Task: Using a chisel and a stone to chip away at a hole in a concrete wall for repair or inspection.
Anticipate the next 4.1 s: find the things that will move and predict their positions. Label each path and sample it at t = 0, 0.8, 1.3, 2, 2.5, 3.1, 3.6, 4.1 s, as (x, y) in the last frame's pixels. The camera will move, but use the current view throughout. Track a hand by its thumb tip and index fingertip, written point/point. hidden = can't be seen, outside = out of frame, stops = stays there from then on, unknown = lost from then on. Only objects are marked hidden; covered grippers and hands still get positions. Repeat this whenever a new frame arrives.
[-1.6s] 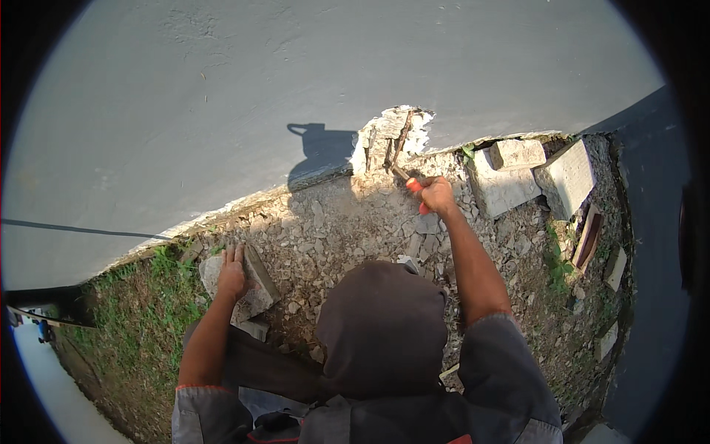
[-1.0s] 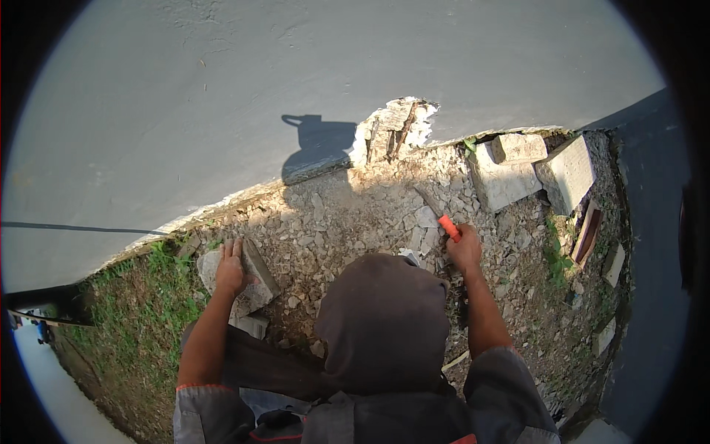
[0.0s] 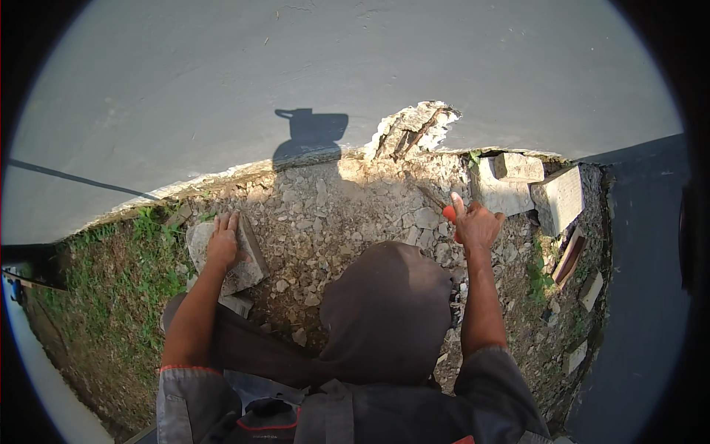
steel chisel with orange grip and guard: (447, 211) (448, 197) (420, 171) (401, 182) (400, 186) (404, 174) (388, 221) (311, 265)
left hand: (244, 261)/(235, 213) (243, 260)/(233, 210) (243, 261)/(233, 213) (390, 200)/(394, 207) (398, 177)/(405, 181) (401, 159)/(407, 168) (386, 202)/(386, 210) (321, 264)/(319, 265)
right hand: (455, 197)/(469, 217) (459, 198)/(475, 196) (428, 166)/(447, 167) (399, 193)/(409, 193) (399, 186)/(407, 185) (403, 166)/(409, 171) (408, 203)/(407, 211) (380, 162)/(379, 171)

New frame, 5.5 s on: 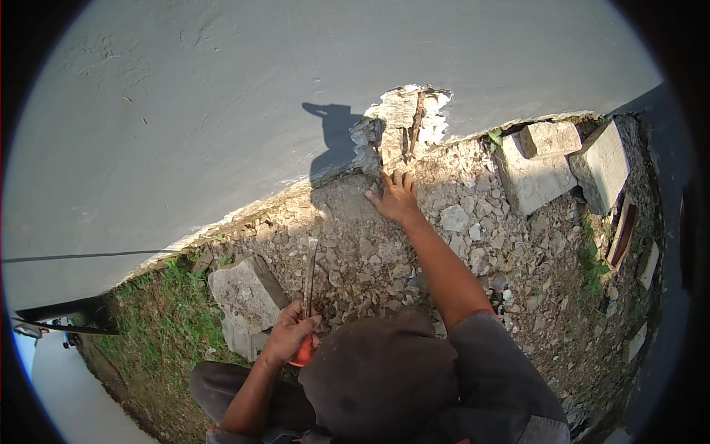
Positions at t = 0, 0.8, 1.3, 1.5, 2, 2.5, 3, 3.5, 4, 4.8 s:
steel chisel with orange grip and guard: (305, 316) (350, 278) (403, 228) (413, 221) (439, 196) (437, 203) (443, 192) (440, 194) (440, 192) (420, 192)
hammer with black-wrapped handle: hidden (482, 299) (490, 297) (499, 306) (533, 284) (540, 309) (593, 349) (605, 330) (589, 320) (464, 240)
left hand: (318, 319)/(316, 316) (353, 275)/(359, 276) (411, 212)/(410, 219) (419, 199)/(418, 208) (430, 173)/(440, 179) (431, 179)/(438, 187) (440, 170)/(443, 178) (435, 170)/(443, 176) (434, 167)/(439, 176) (408, 161)/(422, 169)
right hand: (368, 194)/(386, 177) (474, 313)/(488, 302) (482, 311)/(492, 304) (480, 310)/(491, 297) (493, 271)/(497, 267) (492, 274)/(496, 275) (570, 289)/(581, 295) (570, 272)/(576, 278) (562, 278)/(563, 281) (441, 260)/(449, 258)

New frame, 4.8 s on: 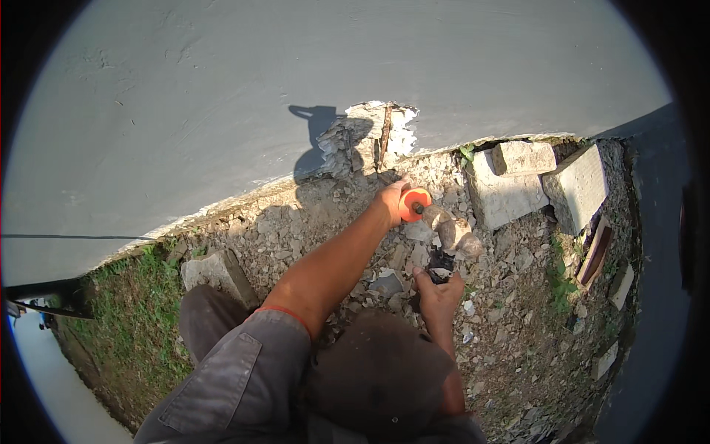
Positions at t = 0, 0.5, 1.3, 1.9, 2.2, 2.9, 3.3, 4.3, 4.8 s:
steel chisel with orange grip and guard: (412, 202) (402, 214) (338, 266) (281, 303) (264, 314) (272, 312) (273, 309) (299, 303) (389, 247)
hammer with black-wrapped handle: (444, 255) (423, 258) hidden hidden hidden hidden hidden hidden (472, 319)
left hand: (405, 171)/(417, 180) (404, 193)/(405, 206) (350, 267)/(345, 268) (292, 310)/(292, 307) (275, 320)/(275, 316) (282, 321)/(283, 318) (282, 317)/(281, 315) (306, 314)/(304, 311) (396, 242)/(397, 246)
right hand: (420, 271)/(429, 270) (404, 278)/(412, 275) (407, 241)/(410, 233) (384, 194)/(389, 174) (340, 245)/(342, 241) (383, 186)/(381, 179) (385, 180)/(388, 182) (404, 194)/(406, 192) (464, 321)/(485, 319)

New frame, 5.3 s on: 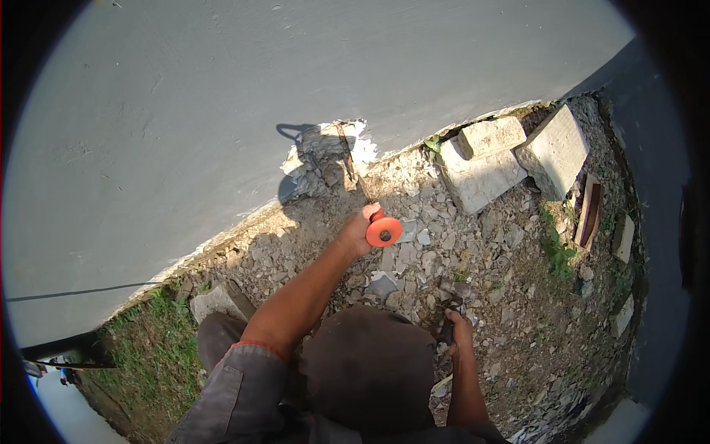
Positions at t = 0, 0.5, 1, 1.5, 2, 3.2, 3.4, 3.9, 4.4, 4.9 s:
steel chisel with orange grip and guard: (379, 222) (392, 202) (402, 202) (397, 205) (399, 207) (365, 235) (372, 222) (378, 212) (387, 216) (368, 229)
hammer with black-wrapped handle: (450, 317) (484, 288) (478, 284) (447, 259) (421, 246) (453, 282) (458, 290) (406, 241) (415, 254) (439, 307)
left hand: (377, 207)/(380, 212) (380, 179)/(391, 184) (392, 178)/(403, 184) (384, 181)/(393, 187) (390, 183)/(398, 191) (367, 218)/(372, 224) (369, 202)/(377, 206) (371, 193)/(379, 195) (379, 191)/(388, 197) (364, 221)/(362, 227)
right hand: (447, 312)/(447, 316) (448, 270)/(455, 269) (451, 261)/(452, 254) (426, 249)/(434, 248) (408, 265)/(414, 260) (436, 296)/(443, 290) (432, 298)/(441, 294) (396, 261)/(402, 251) (400, 275)/(405, 267) (426, 318)/(429, 318)

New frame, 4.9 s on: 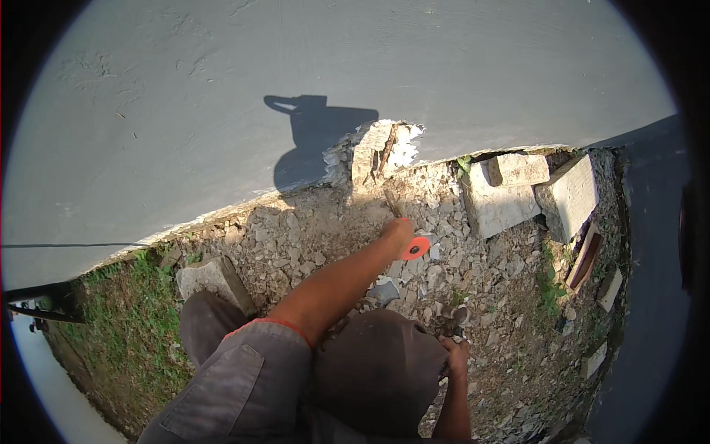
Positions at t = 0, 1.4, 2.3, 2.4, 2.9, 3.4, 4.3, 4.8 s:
steel chisel with orange grip and guard: (409, 239) (281, 331) (285, 325) (292, 324) (315, 312) (363, 271) (397, 241) (414, 237)
hammer with black-wrapped handle: (457, 330) (486, 341) (486, 341) (486, 341) (486, 341) (487, 334) (519, 327) (468, 314)
left hand: (408, 230)/(404, 235) (286, 341)/(285, 344) (289, 333)/(289, 337) (295, 332)/(295, 336) (317, 322)/(318, 325) (370, 276)/(369, 281) (404, 227)/(405, 231) (420, 219)/(422, 223)
right hand: (443, 337)/(445, 338) (371, 250)/(368, 243) (403, 203)/(408, 203) (397, 215)/(402, 212) (383, 226)/(380, 210) (480, 334)/(496, 332) (502, 333)/(514, 327) (453, 323)/(470, 307)

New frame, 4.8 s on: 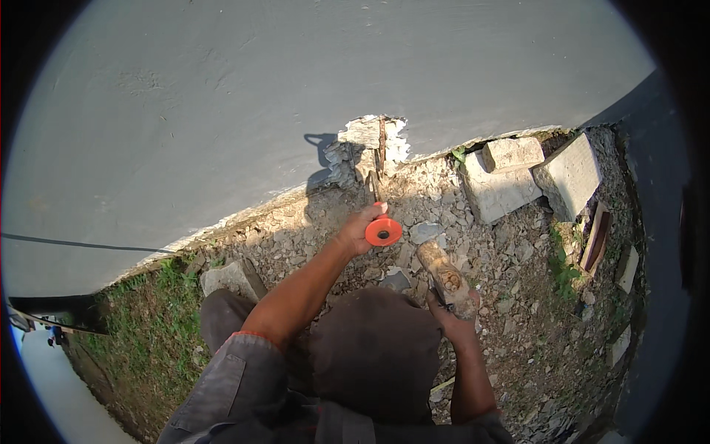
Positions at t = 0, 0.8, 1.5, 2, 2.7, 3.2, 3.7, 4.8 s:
steel chisel with orange grip and guard: (382, 222) (389, 210) (401, 194) (400, 195) (389, 202) (391, 204) (393, 203) (401, 197)
hammer with black-wrapped handle: (446, 289) (454, 281) (421, 239) (417, 241) (433, 253) (429, 251) (406, 247) (425, 248)
left hand: (384, 204)/(387, 208) (383, 191)/(389, 194) (387, 179)/(398, 179) (388, 177)/(399, 175) (379, 185)/(390, 184) (383, 185)/(394, 187) (385, 179)/(398, 180) (386, 179)/(399, 181)
right hand: (431, 298)/(446, 279) (423, 285)/(435, 274) (420, 257)/(427, 253) (418, 264)/(422, 258) (414, 266)/(424, 257) (410, 269)/(416, 263) (393, 258)/(405, 247) (406, 269)/(413, 262)

